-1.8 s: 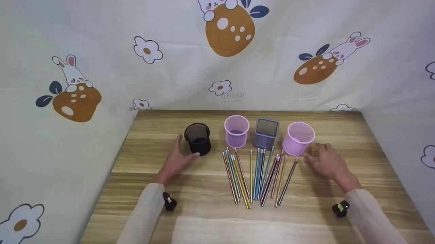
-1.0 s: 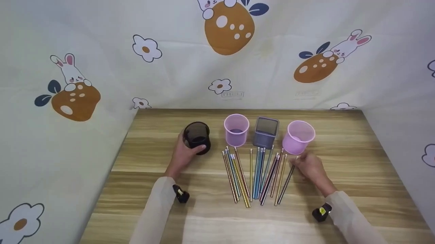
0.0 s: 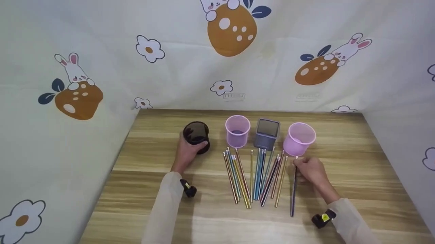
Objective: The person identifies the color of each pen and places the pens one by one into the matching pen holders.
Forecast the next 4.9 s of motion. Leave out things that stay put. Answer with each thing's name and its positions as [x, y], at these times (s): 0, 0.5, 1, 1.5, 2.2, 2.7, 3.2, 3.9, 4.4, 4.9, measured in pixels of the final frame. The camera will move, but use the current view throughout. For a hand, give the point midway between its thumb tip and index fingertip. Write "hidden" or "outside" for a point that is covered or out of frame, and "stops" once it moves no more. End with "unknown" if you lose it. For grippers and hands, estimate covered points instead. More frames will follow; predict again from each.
black pencil: [294, 186] [287, 183] [262, 164] [239, 147] [222, 122] [212, 125] [209, 133] stops
right hand: [294, 167] [282, 161] [258, 141] [240, 123] [231, 101] [222, 111] [216, 126] [215, 129] [230, 134] [249, 143]

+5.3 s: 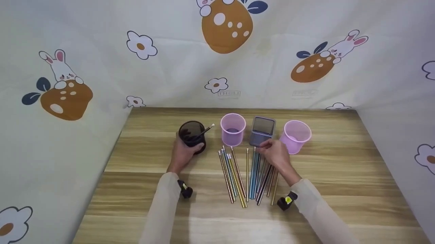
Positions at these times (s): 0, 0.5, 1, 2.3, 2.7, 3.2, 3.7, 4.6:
dark blue pencil: [267, 181] [267, 181] [267, 180] [267, 180] [261, 173] [236, 145] [228, 136] [212, 122]
right hand: [257, 151] [264, 156] [269, 160] [271, 162] [271, 162] [255, 145] [246, 137] [221, 118]

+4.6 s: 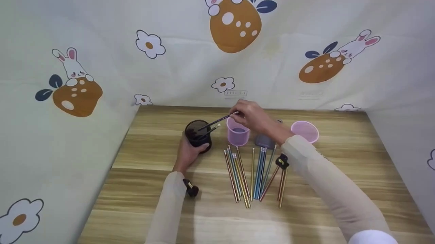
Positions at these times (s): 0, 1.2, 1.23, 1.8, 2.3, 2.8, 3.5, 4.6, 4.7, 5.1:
dark blue pencil: [218, 121] [210, 130] stops
right hand: [228, 118] [215, 123] [215, 124] [219, 125] [235, 137] [250, 150] [265, 154] [261, 158] stops

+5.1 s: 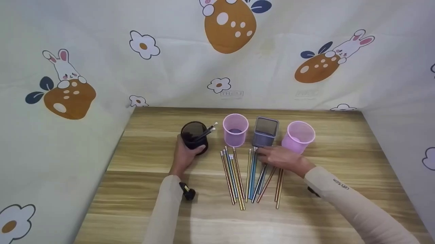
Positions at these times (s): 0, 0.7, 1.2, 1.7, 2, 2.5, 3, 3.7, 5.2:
dark purple pencil: [260, 178] [247, 165] [227, 149] [221, 123] [220, 118] [219, 117] [215, 122] [210, 119] [205, 131]
right hand: [261, 160] [257, 154] [242, 143] [237, 122] [232, 119] [228, 117] [220, 116] [214, 107] [209, 124]

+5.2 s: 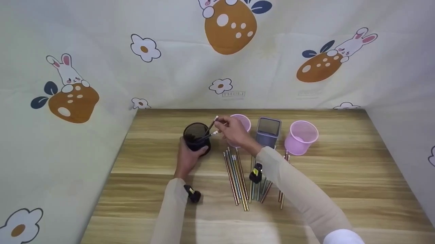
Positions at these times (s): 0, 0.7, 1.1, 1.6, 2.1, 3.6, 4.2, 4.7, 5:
red striped pencil: [230, 178] [230, 178] [230, 178] [230, 178] [230, 178] [228, 180] [231, 181] [252, 163] [267, 144]
left hand: [196, 143] [195, 143] [190, 149] [202, 160] [218, 162] [222, 164] [231, 156] [248, 139] [251, 126]
right hand: [212, 125] [232, 122] [247, 122] [274, 124] [297, 131] [296, 141] stops

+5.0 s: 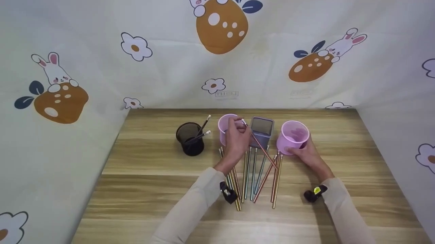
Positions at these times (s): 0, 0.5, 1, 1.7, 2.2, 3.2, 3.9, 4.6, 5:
red striped pencil: [260, 144] [264, 126] [271, 122] [282, 131] [287, 134] stops
left hand: [243, 125] [244, 114] [249, 112] [265, 119] [276, 126] [260, 132] [231, 149] [227, 156] [231, 152]

